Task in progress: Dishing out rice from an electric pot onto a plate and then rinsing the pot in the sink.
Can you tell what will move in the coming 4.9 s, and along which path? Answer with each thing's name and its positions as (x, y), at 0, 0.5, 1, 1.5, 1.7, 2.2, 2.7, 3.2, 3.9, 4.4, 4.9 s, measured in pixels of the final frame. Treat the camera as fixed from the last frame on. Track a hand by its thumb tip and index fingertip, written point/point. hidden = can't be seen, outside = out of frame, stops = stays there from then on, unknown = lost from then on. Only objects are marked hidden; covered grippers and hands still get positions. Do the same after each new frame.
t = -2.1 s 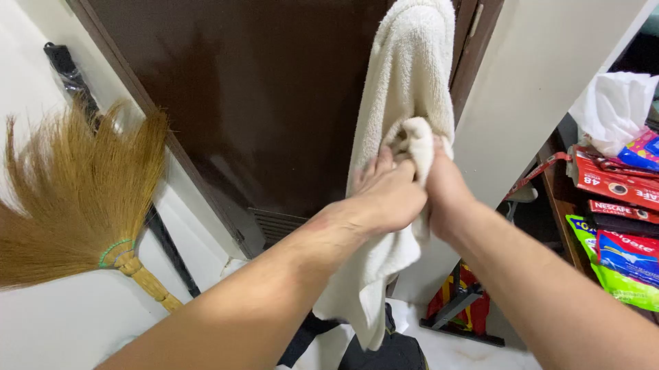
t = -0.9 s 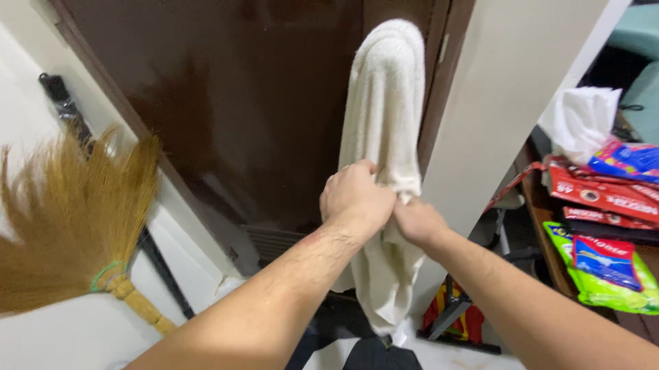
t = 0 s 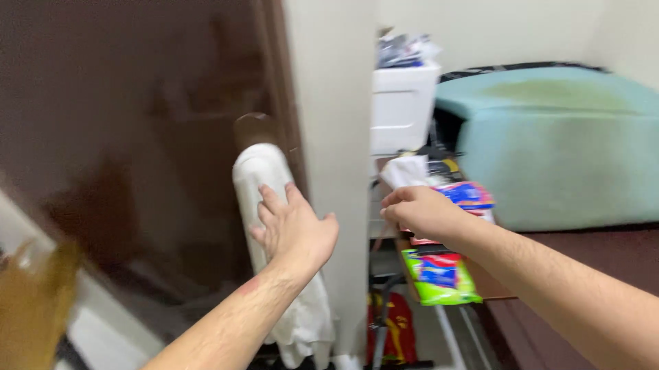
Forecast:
glass lid with copper knob: hidden outside outside outside outside (600, 281) (522, 276) (489, 281) (469, 291) (470, 300) (473, 300)
cream electric rice pot: hidden outside outside outside outside (574, 297) (510, 291) (501, 305) stops
left hand: (329, 219)/(282, 187) outside/(658, 135) outside outside outside (585, 266)/(563, 263) (519, 263)/(506, 265) (482, 267)/(475, 273) (471, 265)/(462, 268) (476, 269)/(468, 269) (489, 274)/(483, 273)
right hand: (386, 214)/(384, 210) outside unknown

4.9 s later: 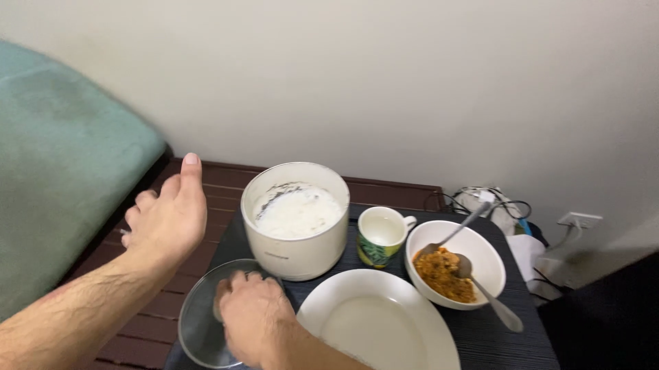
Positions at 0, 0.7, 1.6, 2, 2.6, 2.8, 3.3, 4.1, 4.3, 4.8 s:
glass lid with copper knob: (218, 311) hidden hidden (238, 295) stops
metal spoon: (486, 294) (486, 294) (494, 313) (483, 245) (400, 166) (345, 178) (296, 191) (285, 198) (278, 205) (312, 189)
left hand: (191, 163)/(178, 176) (434, 112)/(404, 90) (502, 126)/(464, 85) (422, 140)/(397, 103) (286, 132)/(274, 125) (272, 149)/(261, 154) (268, 174)/(264, 174) stops
right hand: (236, 327)/(234, 292) (498, 178)/(497, 182) (485, 288)/(492, 280) (515, 266)/(513, 256) (420, 192)/(422, 203) (373, 196)/(370, 199) (319, 209)/(316, 205) (309, 209)/(304, 209) (305, 219)/(295, 223) (337, 204)/(334, 201)

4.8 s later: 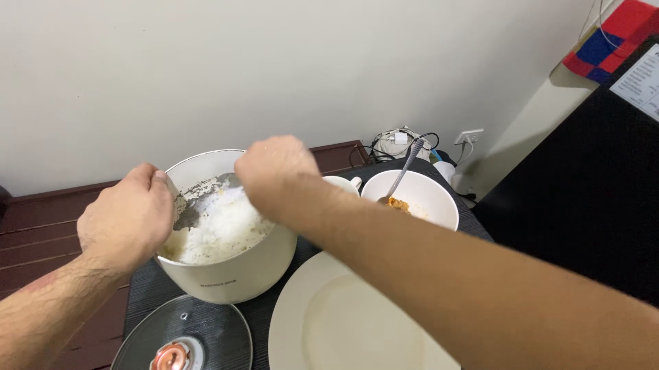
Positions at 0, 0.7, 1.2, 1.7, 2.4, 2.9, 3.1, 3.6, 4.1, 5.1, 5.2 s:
metal spoon: (233, 181) (218, 213) (226, 182) (214, 227) (230, 204) (225, 223) (219, 182) hidden hidden hidden (235, 236)
right hand: (272, 189)/(267, 187) (260, 220)/(253, 222) (264, 181)/(259, 183) (250, 215)/(233, 220) (267, 203)/(268, 204) (263, 208)/(252, 212) (259, 175)/(259, 178) (265, 194)/(268, 192) (268, 235)/(283, 230) (261, 221)/(253, 227) (265, 227)/(246, 236)

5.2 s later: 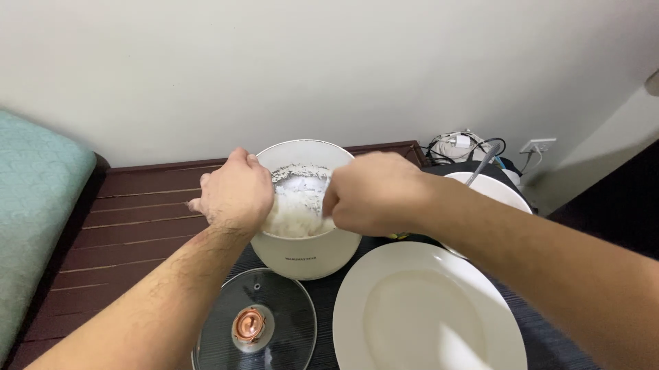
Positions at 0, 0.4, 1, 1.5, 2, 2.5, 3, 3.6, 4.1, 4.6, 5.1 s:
metal spoon: (324, 219) (317, 167) (332, 208) (324, 177) (317, 221) (294, 191) (309, 196) (341, 205) (328, 171) (349, 203) (353, 208)
right hand: (355, 213)/(331, 220) (355, 159)/(332, 158) (359, 208)/(369, 204) (346, 182)/(335, 175) (348, 220)/(326, 220) (328, 190)/(303, 188) (357, 175)/(333, 182) (382, 198)/(357, 204) (373, 152)/(345, 156) (373, 185)/(365, 193) (366, 193)/(370, 188)

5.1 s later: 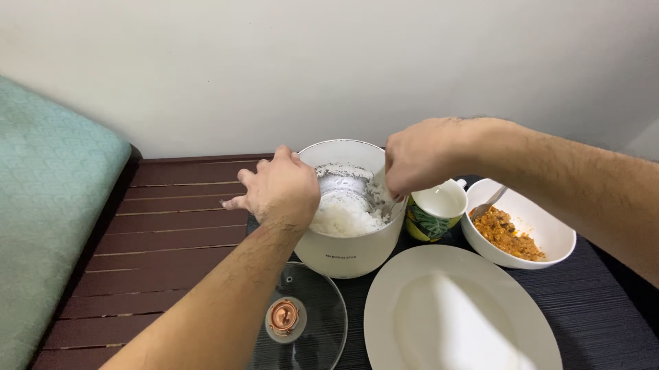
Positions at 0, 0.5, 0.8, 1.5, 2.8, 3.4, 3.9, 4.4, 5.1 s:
metal spoon: (389, 207) (385, 210) (381, 217) (370, 171) (374, 216) (381, 190) (376, 222) (364, 169) (364, 208)
right hand: (404, 192)/(406, 188) (406, 193)/(400, 198) (403, 205)/(392, 216) (407, 174)/(383, 167) (405, 210)/(379, 214) (422, 189)/(395, 193) (391, 220)/(383, 224) (413, 163)/(391, 157) (393, 197)/(368, 204)

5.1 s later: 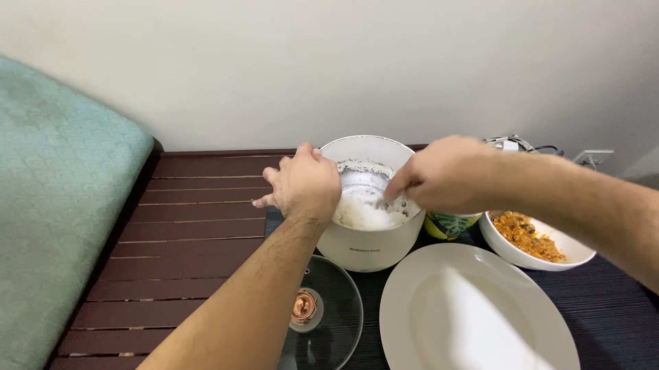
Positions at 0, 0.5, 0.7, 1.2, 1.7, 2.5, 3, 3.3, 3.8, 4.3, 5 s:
metal spoon: (385, 202) (395, 201) (392, 209) (363, 184) (381, 183) (401, 183) (380, 204) (391, 188) (367, 205) (404, 179) (408, 181)
left hand: (318, 158)/(315, 159) (317, 161)/(312, 161) (319, 162)/(312, 161) (317, 160)/(312, 160) (318, 161)/(315, 161) (318, 159)/(313, 162) (319, 160)/(315, 162) (319, 162)/(315, 163) (320, 158)/(315, 158) (334, 167)/(330, 181) (336, 144)/(352, 178)
right hand: (415, 192)/(389, 199) (423, 190)/(405, 195) (418, 204)/(400, 208) (393, 180)/(374, 179) (415, 169)/(392, 172) (444, 167)/(413, 171) (412, 202)/(384, 205) (423, 172)/(398, 177) (394, 196)/(374, 203) (419, 175)/(408, 177) (436, 181)/(417, 183)

